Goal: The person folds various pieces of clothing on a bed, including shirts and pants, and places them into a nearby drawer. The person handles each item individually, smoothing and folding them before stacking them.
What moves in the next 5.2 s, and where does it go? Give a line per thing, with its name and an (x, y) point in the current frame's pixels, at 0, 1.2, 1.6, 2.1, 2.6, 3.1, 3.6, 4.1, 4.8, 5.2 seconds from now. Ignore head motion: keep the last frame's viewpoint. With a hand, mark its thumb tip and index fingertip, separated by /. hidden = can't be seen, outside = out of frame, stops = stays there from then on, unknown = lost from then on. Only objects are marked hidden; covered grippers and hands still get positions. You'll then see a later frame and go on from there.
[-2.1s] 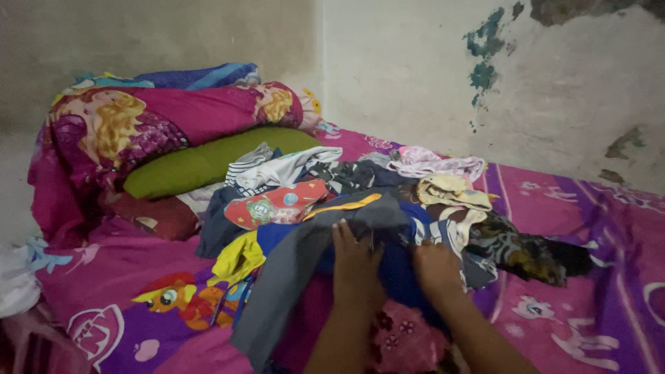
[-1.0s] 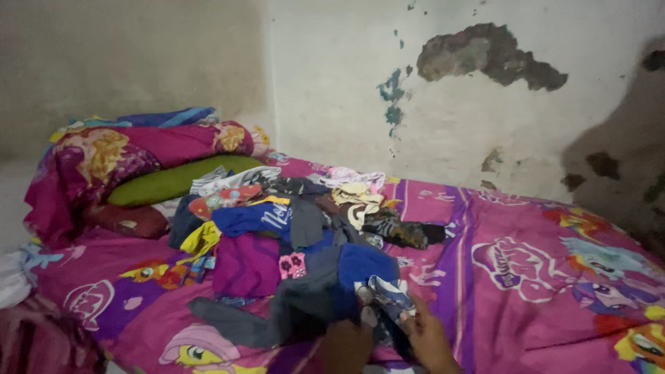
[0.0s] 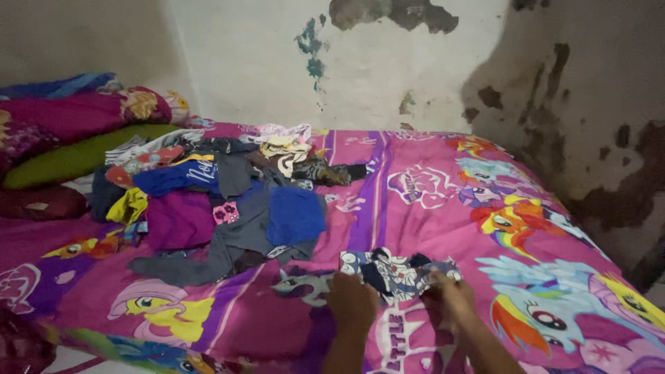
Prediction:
navy cartoon-print pants: (399, 276) (435, 285) (441, 289) (453, 288) (432, 294) (415, 295) (410, 291) (394, 288) (372, 281) (356, 289)
left hand: (363, 287)/(352, 284) (342, 271)/(340, 272) (390, 286)/(386, 276) (438, 294)/(438, 273) (517, 318)/(495, 283) (463, 286)/(446, 282) (456, 297)/(437, 273) (394, 269)/(401, 268) (374, 301)/(363, 284) (345, 280)/(350, 282)
right hand: (434, 272)/(430, 279) (523, 277)/(559, 274) (510, 272)/(510, 270) (493, 271)/(506, 260) (511, 276)/(518, 276) (457, 281)/(473, 289) (453, 275)/(458, 274) (400, 281)/(404, 284) (377, 269)/(378, 261) (363, 267)/(381, 282)

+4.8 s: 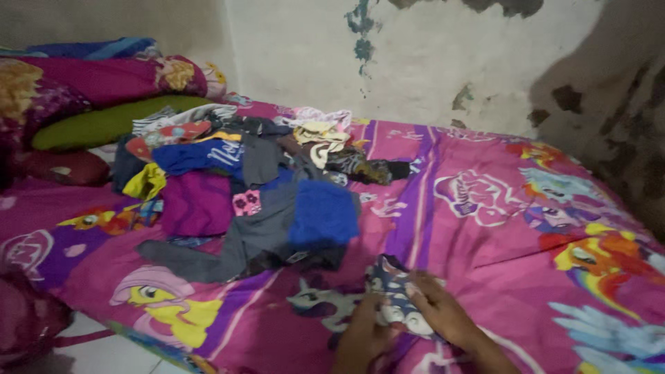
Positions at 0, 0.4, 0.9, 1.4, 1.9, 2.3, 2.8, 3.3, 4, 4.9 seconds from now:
navy cartoon-print pants: (401, 298) (388, 300) (235, 324) outside outside outside outside outside hidden hidden
plain blue shorts: (324, 213) (324, 213) (324, 213) (324, 213) (324, 213) (324, 213) (324, 213) (324, 213) (324, 213) (346, 226)
left hand: (402, 322)/(392, 300) (371, 294)/(376, 295) (172, 348)/(191, 350) outside outside outside outside outside (147, 340)/(120, 302) (322, 220)/(319, 193)
right hand: (409, 286)/(410, 275) (394, 282)/(412, 300) (224, 317)/(244, 331) outside outside outside outside outside (161, 313)/(150, 289) (377, 207)/(371, 206)

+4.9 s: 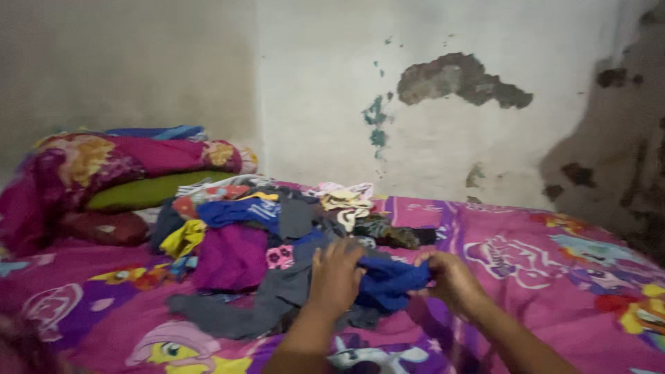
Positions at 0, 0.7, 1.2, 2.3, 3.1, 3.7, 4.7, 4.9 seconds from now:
plain blue shorts: (391, 280) (477, 295) (491, 328) outside outside outside hidden hidden
left hand: (366, 273)/(363, 245) (431, 316)/(444, 313) (446, 294)/(435, 289) (323, 358)/(336, 329) outside outside outside outside
right hand: (421, 262)/(413, 262) (531, 337)/(530, 323) (515, 322)/(519, 313) (409, 317)/(409, 311) outside outside outside outside

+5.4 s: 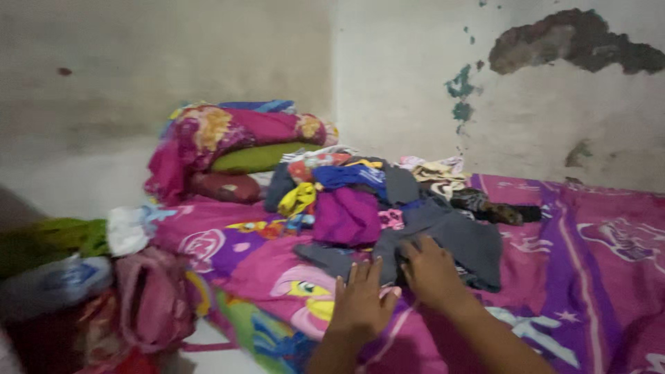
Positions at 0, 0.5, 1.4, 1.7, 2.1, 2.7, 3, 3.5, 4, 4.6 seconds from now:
gray long pants: (442, 239) (420, 251) (431, 273) (432, 265) (483, 262) (508, 226) (544, 210) (601, 179) (647, 141) (607, 365)
slate blue garment: hidden hidden hidden hidden hidden (483, 234) (483, 234) (483, 234) (483, 234) (473, 273)
left hand: (397, 291)/(374, 258) (408, 282)/(406, 267) (456, 244)/(450, 236) (455, 256)/(452, 263) (464, 221)/(485, 230) (507, 156)/(480, 147) (547, 132)/(563, 95) outside outside (427, 275)/(421, 271)
right hand: (405, 266)/(405, 244) (458, 277)/(456, 279) (455, 243)/(459, 238) (448, 237)/(453, 247) (512, 189)/(495, 195) (599, 211)/(593, 195) (628, 198)/(629, 189) outside outside (614, 314)/(610, 308)

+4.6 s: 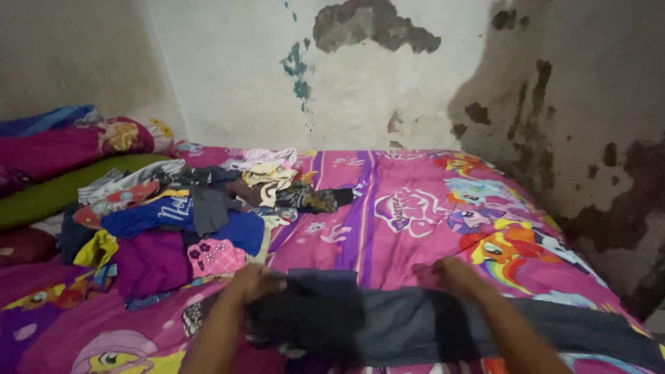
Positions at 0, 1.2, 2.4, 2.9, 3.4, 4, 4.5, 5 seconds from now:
gray long pants: (426, 324) (374, 326) (389, 328) (368, 326) (341, 323) (355, 324) (339, 330) (364, 337)
slate blue garment: (315, 282) (278, 220) stops
left hand: (281, 289)/(278, 283) (298, 329)/(296, 307) (379, 312)/(331, 273) (478, 331)/(476, 321) (415, 326)/(402, 317) (440, 368)/(409, 316) (427, 337)/(428, 326) (446, 362)/(428, 358)
right hand: (429, 279)/(428, 272) (325, 315)/(328, 302) (638, 343)/(656, 358) (568, 315)/(587, 319) (443, 323)/(439, 316) (484, 334)/(493, 337) (388, 326)/(404, 313) (448, 330)/(466, 345)

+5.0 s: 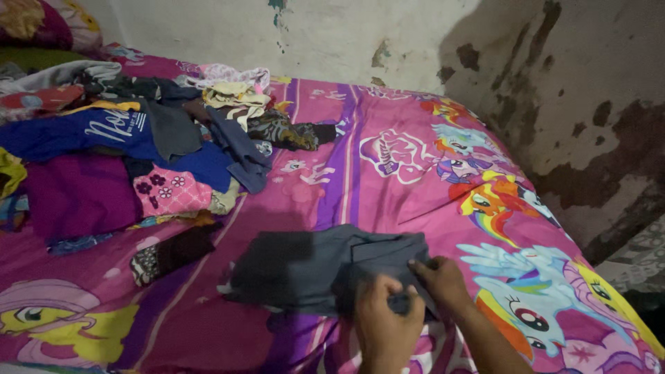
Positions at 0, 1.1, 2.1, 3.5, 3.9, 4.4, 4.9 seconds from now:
gray long pants: (330, 272) (340, 195) (285, 279) outside outside hidden hidden
left hand: (414, 294)/(394, 290) (308, 251)/(324, 258) (254, 300)/(261, 300) outside outside (2, 332)/(6, 314) (119, 175)/(94, 153)
right hand: (411, 264)/(424, 276) (353, 229)/(338, 197) (303, 263)/(301, 252) outside outside outside (137, 171)/(127, 153)

